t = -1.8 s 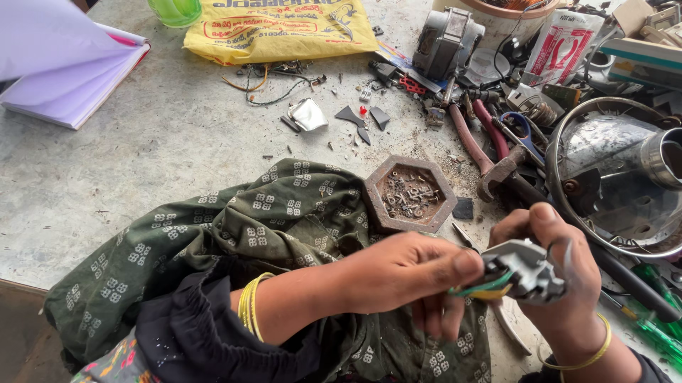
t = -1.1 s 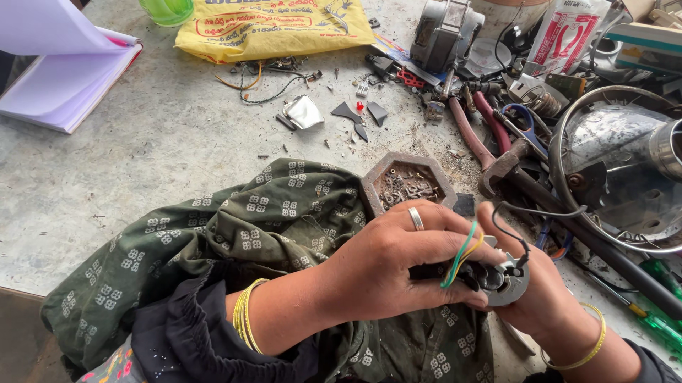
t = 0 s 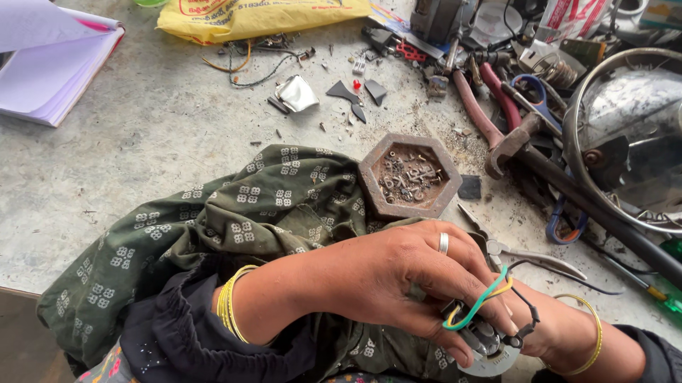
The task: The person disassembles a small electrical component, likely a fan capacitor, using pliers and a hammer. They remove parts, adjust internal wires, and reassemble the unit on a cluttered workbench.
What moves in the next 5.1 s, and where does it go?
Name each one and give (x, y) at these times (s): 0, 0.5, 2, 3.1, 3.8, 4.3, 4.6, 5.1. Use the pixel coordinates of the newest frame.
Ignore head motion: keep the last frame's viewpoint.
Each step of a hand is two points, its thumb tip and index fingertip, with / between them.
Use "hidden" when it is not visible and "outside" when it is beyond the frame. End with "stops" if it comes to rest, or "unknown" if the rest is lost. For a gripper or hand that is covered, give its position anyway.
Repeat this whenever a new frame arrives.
grey bulb socket with coloured wires: (488, 346) (496, 305) (455, 200) (447, 224) (478, 214) (492, 233) (483, 256) (473, 297)
left hand: (447, 366)/(488, 332) (462, 329)/(489, 281) (436, 192)/(457, 153) (461, 227)/(439, 186) (455, 256)/(478, 184) (445, 241)/(471, 207) (460, 321)/(485, 181) (480, 364)/(509, 291)
right hand: (446, 334)/(422, 297) (478, 269)/(452, 257) (479, 233)/(479, 178) (451, 256)/(453, 184) (489, 239)/(477, 178) (485, 270)/(475, 192) (464, 291)/(473, 214) (449, 316)/(445, 258)

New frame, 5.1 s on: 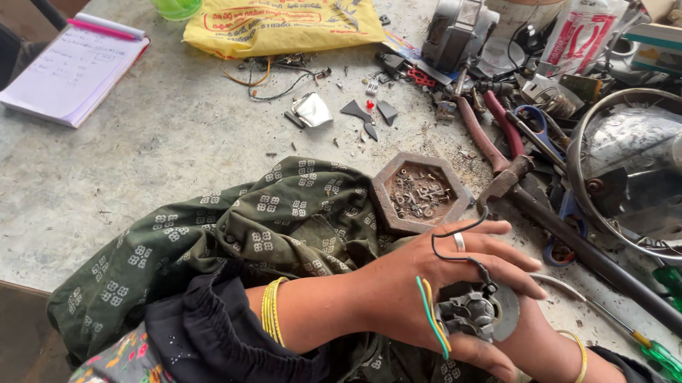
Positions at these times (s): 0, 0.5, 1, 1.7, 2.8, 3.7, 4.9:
grey bulb socket with coloured wires: (480, 313) (485, 343) (478, 323) (480, 370) (473, 219) (456, 210) (447, 170)
small glass headlight bulb: hidden hidden hidden hidden (502, 234) (453, 195) (414, 150)
left hand: (491, 376)/(519, 306) outside/(508, 334) (510, 362)/(493, 330) outside/(495, 351) (463, 208)/(430, 116) (459, 245)/(469, 157) (433, 179)/(434, 151)
right hand: (452, 332)/(450, 275) (484, 376)/(456, 287) (478, 294)/(474, 259) outside/(451, 308) (473, 252)/(485, 208) (484, 243)/(491, 199) (460, 258)/(461, 203)

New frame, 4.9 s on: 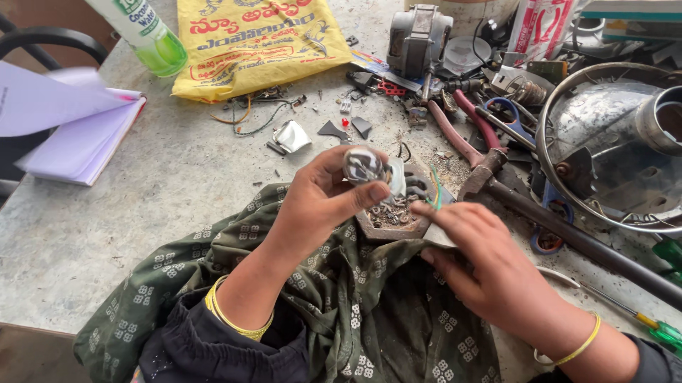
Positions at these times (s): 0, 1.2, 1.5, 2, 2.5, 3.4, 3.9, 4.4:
grey bulb socket with coloured wires: (395, 179) (383, 178) (362, 166) (343, 189) (345, 191) (343, 191) (340, 189) (341, 183)
small glass headlight bulb: (362, 165) (354, 177) (332, 160) (311, 179) (316, 179) (316, 181) (314, 179) (319, 173)
rusty claw hammer with dark handle: (565, 232) (564, 235) (545, 219) (482, 239) (480, 183) (453, 214) (472, 188) (453, 232)
left hand: (381, 190)/(384, 162) (377, 193)/(371, 164) (355, 175)/(350, 153) (332, 198)/(341, 171) (333, 198)/(343, 174) (331, 202)/(342, 169) (327, 202)/(330, 166) (339, 195)/(337, 149)
right hand: (428, 260)/(420, 207) (522, 209)/(525, 176) (520, 202)/(514, 158) (452, 248)/(453, 208) (449, 193)/(453, 145) (410, 222)/(394, 170) (437, 205)/(431, 178) (422, 238)/(402, 182)

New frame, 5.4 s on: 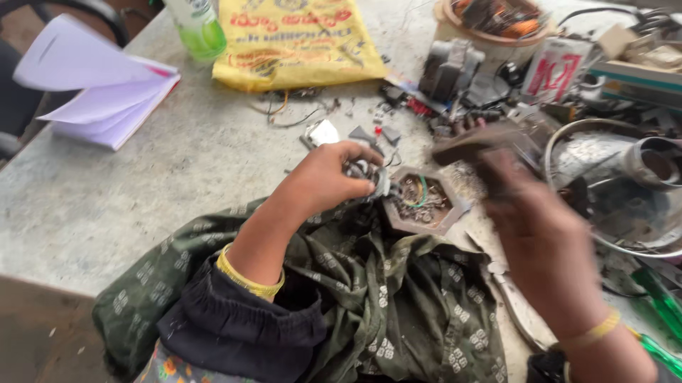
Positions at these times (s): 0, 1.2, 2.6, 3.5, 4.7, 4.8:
grey bulb socket with coloured wires: (382, 185) (378, 177) (370, 172) (403, 180) (407, 176) (406, 174)
small glass headlight bulb: (358, 171) (369, 162) (363, 151) (405, 159) (404, 153) (403, 152)
rusty claw hammer with dark handle: (517, 202) (495, 237) (473, 232) (514, 219) (538, 198) (541, 188)
left hand: (369, 189)/(377, 164) (380, 197)/(372, 158) (378, 183)/(381, 161) (416, 206)/(402, 158) (415, 193)/(412, 134) (413, 194)/(412, 135)
right hand: (486, 206)/(487, 189) (458, 227)/(464, 189) (442, 227)/(434, 189) (484, 217)/(490, 176) (510, 196)/(521, 157) (515, 184)/(531, 152)

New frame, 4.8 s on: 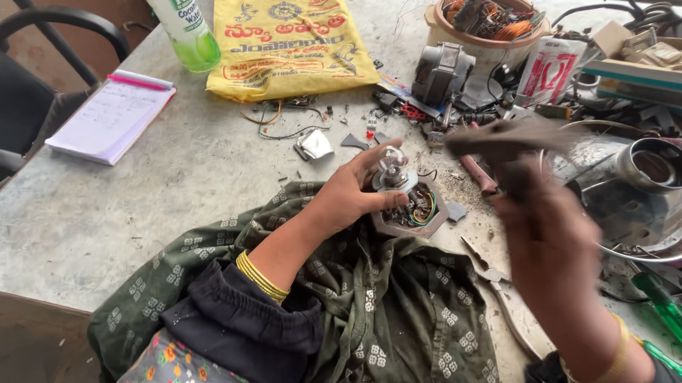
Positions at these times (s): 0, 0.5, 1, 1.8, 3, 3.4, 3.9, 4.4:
small glass headlight bulb: (392, 161) (386, 159) (387, 159) (379, 161) (374, 161) (377, 158) (360, 146) (421, 210)
rusty claw hammer with dark handle: (527, 197) (494, 210) (533, 187) (500, 211) (489, 223) (494, 223) (541, 247) (535, 240)
left hand: (402, 203)/(402, 143) (398, 198)/(394, 143) (398, 198)/(391, 141) (399, 198)/(392, 139) (395, 196)/(391, 137) (396, 196)/(393, 137) (377, 167)/(379, 142) (433, 236)/(447, 201)
right hand: (501, 193)/(516, 160) (460, 206)/(459, 168) (497, 196)/(507, 151) (473, 216)/(468, 179) (457, 219)/(457, 179) (460, 219)/(465, 181) (484, 215)/(483, 177) (443, 246)/(452, 214)

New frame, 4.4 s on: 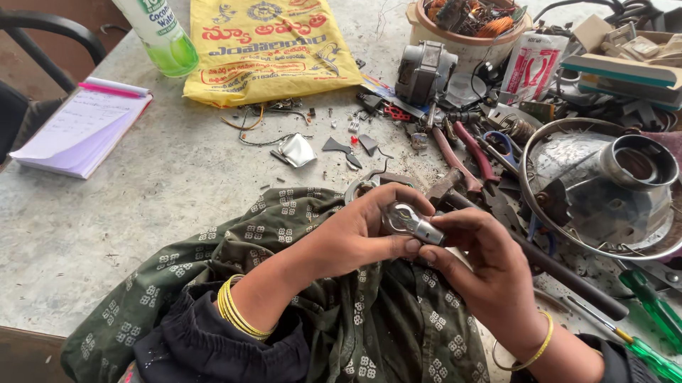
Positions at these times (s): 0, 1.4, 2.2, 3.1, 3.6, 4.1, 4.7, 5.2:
grey bulb socket with coloured wires: (364, 188) (377, 198) (368, 200) (365, 196) (365, 196) (365, 196) hidden hidden
small glass headlight bulb: (405, 218) outside outside (489, 248) (440, 256) (446, 243) (505, 11) (442, 23)
left hand: (418, 245)/(431, 208) (348, 161)/(363, 149) (346, 158)/(360, 151) (458, 297)/(462, 213) (439, 288)/(443, 235) (430, 259)/(447, 216) (402, 234)/(408, 195) (387, 221)/(387, 176)
right hand: (429, 254)/(437, 220) outside outside (528, 267)/(531, 244) (467, 283)/(457, 258) (478, 260)/(451, 250) (484, 4)/outside (440, 10)/outside

